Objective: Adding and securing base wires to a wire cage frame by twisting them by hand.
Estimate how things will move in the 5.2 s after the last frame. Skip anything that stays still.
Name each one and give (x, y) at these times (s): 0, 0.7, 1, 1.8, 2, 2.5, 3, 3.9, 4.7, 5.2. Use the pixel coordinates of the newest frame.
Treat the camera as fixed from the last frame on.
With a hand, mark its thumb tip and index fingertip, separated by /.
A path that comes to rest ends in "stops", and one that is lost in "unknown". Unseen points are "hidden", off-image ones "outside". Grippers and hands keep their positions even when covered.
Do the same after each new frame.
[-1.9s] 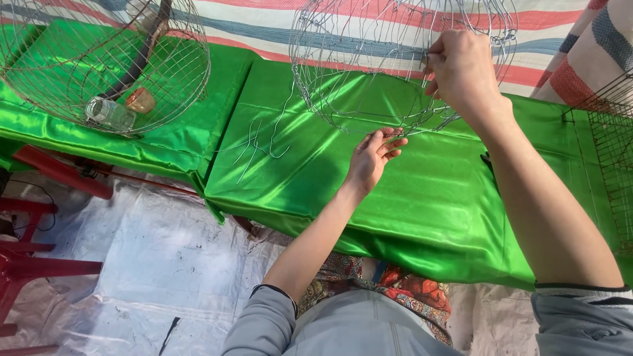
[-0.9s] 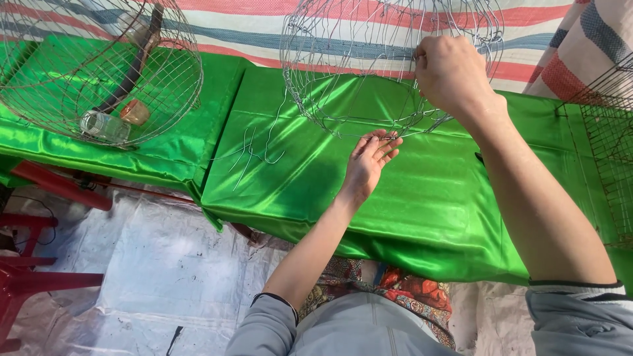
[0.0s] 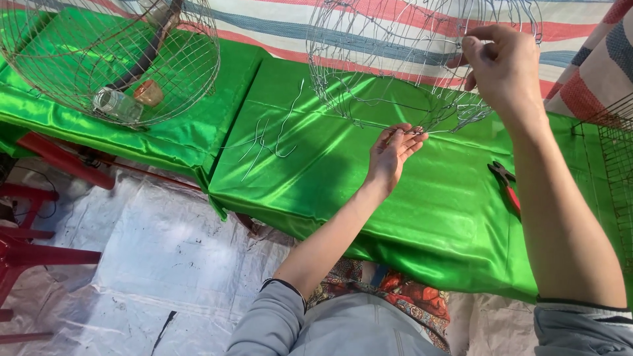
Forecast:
silver wire cage frame: (424, 52) (420, 47) (421, 48) (418, 45) (420, 45) (415, 47) (415, 48) (416, 39) (416, 42) (418, 44)
left hand: (402, 131)/(411, 127) (361, 130)/(367, 119) (349, 121)/(356, 114) (351, 119)/(358, 107) (353, 120)/(360, 110) (348, 123)/(360, 115) (349, 123)/(357, 120) (348, 118)/(357, 119) stops
right hand: (464, 41)/(461, 40) (462, 19)/(449, 44) (465, 28)/(451, 49) (456, 31)/(453, 29) (451, 40)/(447, 24) (376, 108)/(355, 105) (369, 112)/(362, 114) (358, 107)/(357, 110) (369, 116)/(354, 109) (400, 131)/(393, 116)

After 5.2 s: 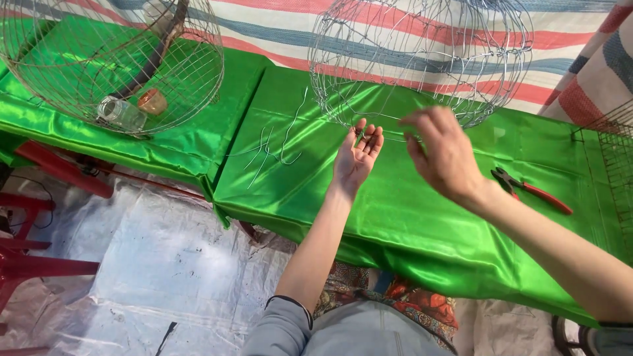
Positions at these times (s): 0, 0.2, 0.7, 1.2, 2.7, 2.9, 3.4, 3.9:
right hand: (406, 139)/(399, 124) (400, 113)/(400, 89) (384, 130)/(396, 86) (387, 107)/(392, 89) (384, 90)/(396, 105) (373, 96)/(396, 102) (377, 127)/(377, 89) (384, 126)/(363, 104)

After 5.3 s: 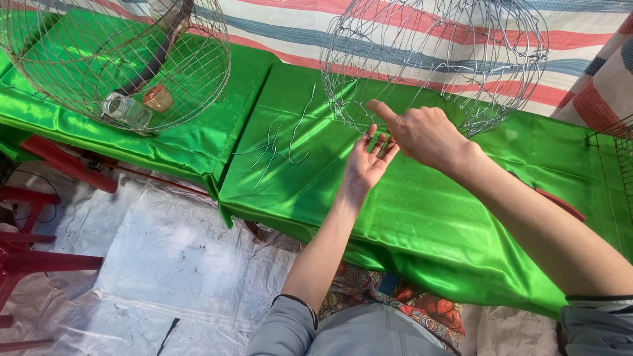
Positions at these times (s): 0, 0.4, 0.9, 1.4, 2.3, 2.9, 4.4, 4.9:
silver wire cage frame: (435, 56) (436, 57) (437, 55) (441, 53) (470, 45) (476, 46) (454, 60) (456, 60)
left hand: (366, 135)/(373, 127) (365, 134)/(373, 128) (362, 135)/(373, 131) (378, 133)/(389, 125) (384, 117)/(389, 107) (384, 116)/(388, 108) (377, 134)/(398, 124) (376, 131)/(400, 123)
right hand: (395, 132)/(373, 104) (396, 131)/(377, 104) (398, 132)/(385, 107) (420, 123)/(420, 92) (510, 76)/(524, 72) (516, 76)/(528, 71) (551, 130)/(535, 118) (494, 168)/(483, 156)

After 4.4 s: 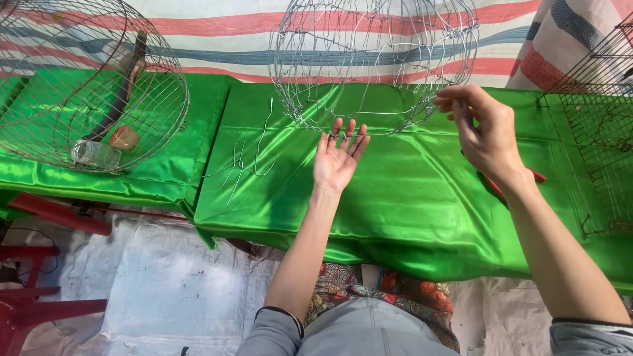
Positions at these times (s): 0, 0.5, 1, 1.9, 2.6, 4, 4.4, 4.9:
silver wire cage frame: (375, 53) (376, 53) (375, 52) (369, 70) (370, 94) (370, 104) (366, 103) (364, 102)
left hand: (323, 134)/(339, 122) (321, 132)/(341, 120) (324, 128)/(343, 117) (319, 149)/(336, 141) (313, 170)/(329, 169) (324, 180)/(324, 172) stops
right hand: (455, 102)/(438, 94) (425, 147)/(415, 137) (410, 97)/(413, 78) (374, 136)/(385, 146) (363, 175)/(367, 171) (363, 183)/(370, 178) (354, 173)/(344, 160) (346, 158)/(344, 160)

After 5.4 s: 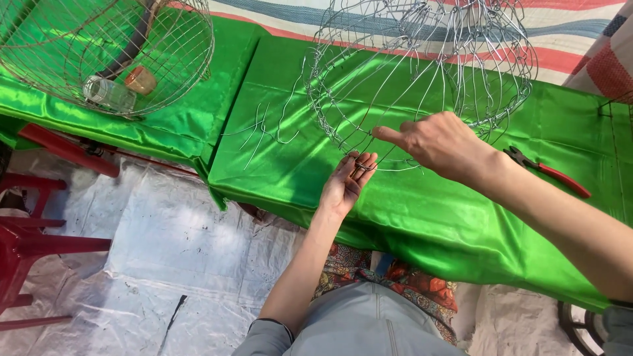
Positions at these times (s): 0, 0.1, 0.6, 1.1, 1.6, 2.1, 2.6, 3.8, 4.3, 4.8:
silver wire cage frame: (421, 75) (422, 73) (422, 71) (420, 70) (422, 70) (421, 70) (420, 69) (425, 64) (430, 52) (428, 44)
left hand: (352, 161)/(355, 153) (352, 161)/(354, 153) (350, 159)/(353, 151) (349, 158)/(352, 151) (349, 157)/(351, 149) (350, 157)/(351, 148) (349, 157)/(350, 149) (350, 147)/(354, 133) (354, 132)/(359, 115) (350, 126)/(356, 107)
right hand: (421, 136)/(383, 131) (418, 133)/(378, 127) (414, 125)/(369, 122) (413, 128)/(383, 126) (409, 130)/(366, 124) (407, 130)/(368, 125) (408, 130)/(374, 130) (463, 172)/(453, 164) (406, 146)/(405, 135) (417, 141)/(407, 127)

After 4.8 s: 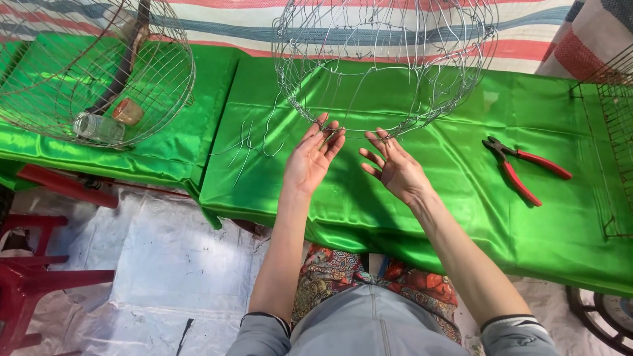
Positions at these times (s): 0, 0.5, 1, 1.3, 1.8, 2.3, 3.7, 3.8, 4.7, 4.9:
left hand: (322, 134)/(326, 115) (326, 152)/(320, 139) (376, 150)/(380, 141) (380, 149)/(385, 139) (384, 142)/(383, 137) (377, 146)/(382, 133) (375, 143)/(385, 130) (376, 142)/(386, 128) (379, 131)/(380, 121) (378, 130)/(383, 120)
right hand: (387, 142)/(377, 129) (390, 141)/(376, 133) (379, 153)/(374, 134) (378, 158)/(376, 138) (394, 145)/(404, 129) (387, 137)/(383, 121) (383, 136)/(379, 122) (387, 139)/(380, 119) (397, 126)/(399, 124) (401, 127)/(402, 128)

